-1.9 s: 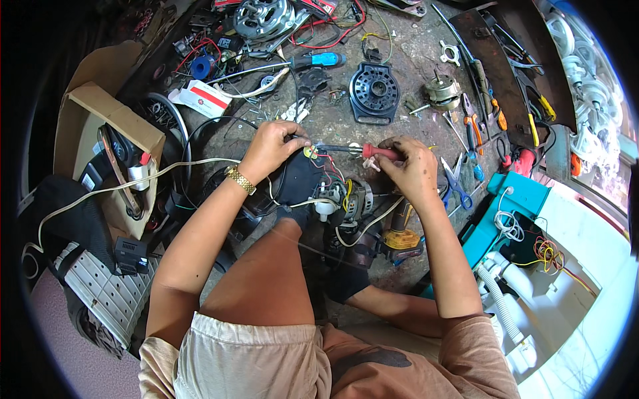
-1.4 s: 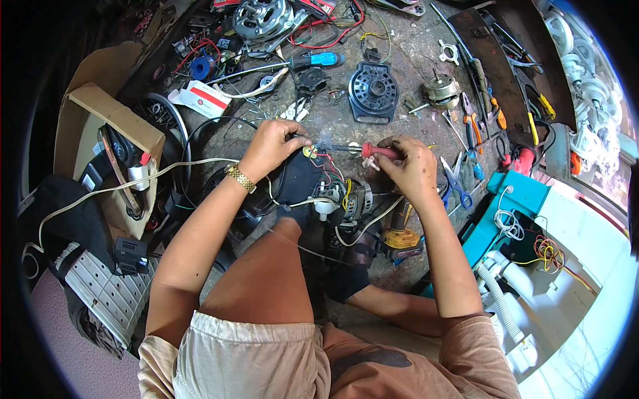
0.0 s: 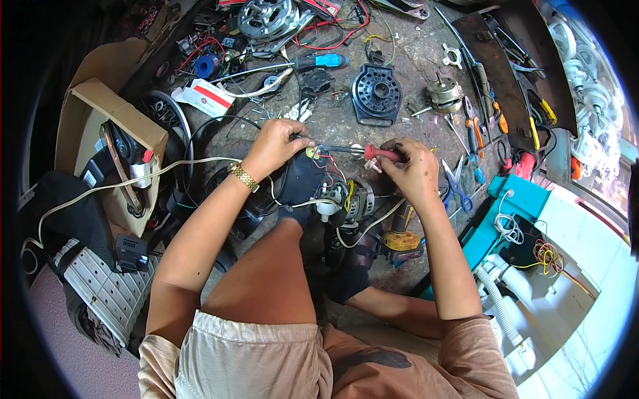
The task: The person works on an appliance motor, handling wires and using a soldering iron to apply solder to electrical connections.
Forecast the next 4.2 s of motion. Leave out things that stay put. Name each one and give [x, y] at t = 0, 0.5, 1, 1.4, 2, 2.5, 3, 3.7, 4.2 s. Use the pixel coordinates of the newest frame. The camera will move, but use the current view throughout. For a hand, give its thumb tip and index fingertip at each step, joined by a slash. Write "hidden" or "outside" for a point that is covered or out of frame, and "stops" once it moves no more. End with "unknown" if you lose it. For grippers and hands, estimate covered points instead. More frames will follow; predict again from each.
red-handled soldering iron: [371, 153] [372, 152] [371, 152] [371, 152] [370, 153] [373, 154] [420, 99] [413, 92] [410, 91]
thin solder wire: [301, 137] [300, 138] [300, 137] [301, 137] [301, 137] [281, 112] hidden hidden hidden
left hand: [309, 144]/[306, 140] [310, 144]/[307, 140] [310, 146]/[306, 139] [311, 145]/[307, 139] [311, 145]/[306, 139] [285, 116]/[285, 110] [271, 128]/[277, 111] [291, 147]/[296, 132] [298, 172]/[298, 166]
right hand: [383, 161]/[390, 151] [383, 161]/[391, 152] [383, 162]/[392, 153] [384, 162]/[391, 152] [383, 162]/[390, 152] [386, 164]/[393, 155] [415, 119]/[423, 114] [409, 114]/[425, 105] [363, 172]/[359, 167]

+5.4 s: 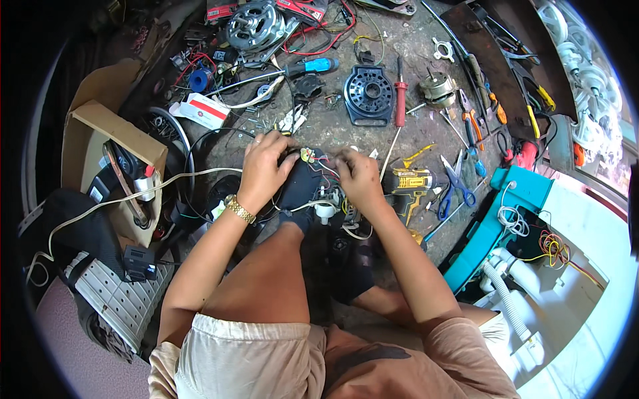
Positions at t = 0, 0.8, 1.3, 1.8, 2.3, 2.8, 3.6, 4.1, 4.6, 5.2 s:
red-handled soldering iron: [401, 88] [401, 88] [401, 88] [401, 88] [405, 84] [360, 175] [370, 170] [348, 187] stops
left hand: [293, 159]/[293, 147] [304, 158]/[295, 150] [307, 160]/[294, 155] [310, 165]/[296, 160] [312, 165]/[300, 159] [313, 166]/[303, 161] [324, 171]/[298, 149] [320, 169]/[304, 157] stops
right hand: [332, 161]/[331, 154] [321, 150]/[322, 157] [318, 177]/[324, 175] [323, 169]/[332, 161] [398, 98]/[415, 97] [377, 193]/[376, 180] [382, 191]/[388, 177] [363, 210]/[364, 193] stops

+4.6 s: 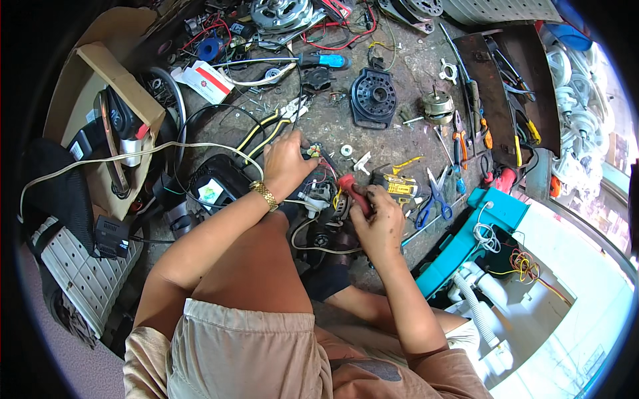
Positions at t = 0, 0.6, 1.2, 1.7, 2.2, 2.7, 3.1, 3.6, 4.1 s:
red-handled soldering iron: [346, 183] [348, 182] [348, 182] [346, 177] [346, 172] [346, 173] [346, 171] [348, 170] [361, 169]
left hand: [317, 160]/[301, 147] [316, 160]/[301, 147] [318, 160]/[301, 148] [317, 161]/[304, 147] [319, 162]/[305, 146] [312, 129]/[313, 121] [316, 143]/[321, 138] [322, 144]/[327, 139] [322, 70]/[323, 63]
right hand: [357, 207]/[358, 191] [357, 208]/[360, 190] [357, 207]/[359, 189] [355, 203]/[359, 186] [357, 195]/[360, 180] [355, 197]/[361, 179] [357, 196]/[361, 178] [358, 194]/[363, 179] [369, 195]/[374, 179]

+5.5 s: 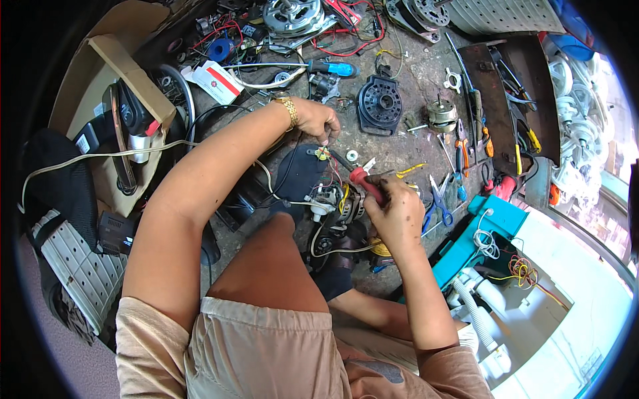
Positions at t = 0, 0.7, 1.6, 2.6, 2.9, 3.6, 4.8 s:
red-handled soldering iron: [358, 176] [359, 176] [359, 174] [360, 174] [357, 174] [327, 137] [280, 141]
left hand: [321, 147]/[327, 144] [324, 147]/[330, 141] [331, 149]/[328, 144] [331, 148]/[330, 142] [342, 123]/[340, 119] [340, 170]/[348, 173] [256, 167]/[265, 140]
right hand: [371, 200]/[374, 184] [370, 201]/[374, 184] [369, 196]/[373, 181] [370, 196]/[375, 181] [370, 194]/[373, 181] [345, 200]/[354, 175] [493, 153]/[491, 153]

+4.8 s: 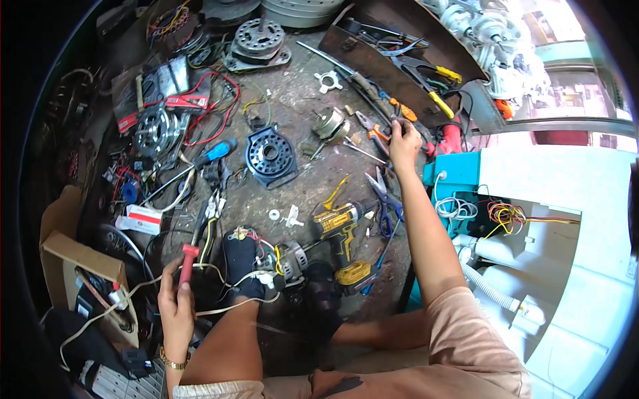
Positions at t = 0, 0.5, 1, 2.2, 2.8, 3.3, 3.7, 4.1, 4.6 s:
red-handled soldering iron: [190, 253] [181, 261] [178, 263] [163, 247] [160, 242] [154, 246] [174, 256] [189, 253] [207, 267]
yellow and black cordless drill: [341, 239] [341, 239] [341, 239] [357, 241] [355, 239] [340, 250] stops
left hand: [184, 283]/[180, 259] [176, 286]/[171, 264] [172, 289]/[167, 266] [159, 277]/[156, 254] [155, 277]/[163, 255] [154, 282]/[152, 260] [165, 286]/[162, 264] [179, 286]/[177, 265] [198, 293]/[198, 271]
right hand: [395, 123]/[395, 122] [406, 124]/[408, 123] [344, 216]/[358, 208] [354, 246]/[374, 224] [371, 235]/[385, 212] [397, 194]/[404, 181] [391, 220]/[396, 202] [290, 337]/[285, 330] [292, 340]/[287, 334]

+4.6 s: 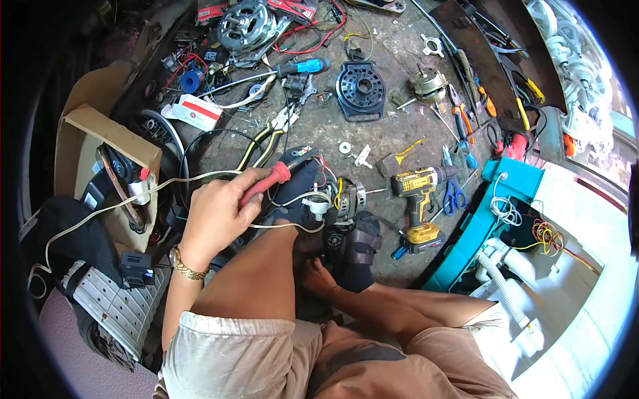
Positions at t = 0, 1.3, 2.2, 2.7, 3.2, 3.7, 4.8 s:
right hand: [310, 281]/[307, 272] [341, 157]/[332, 148] [330, 161]/[327, 145] [332, 161]/[328, 145] [335, 160]/[332, 147] stops

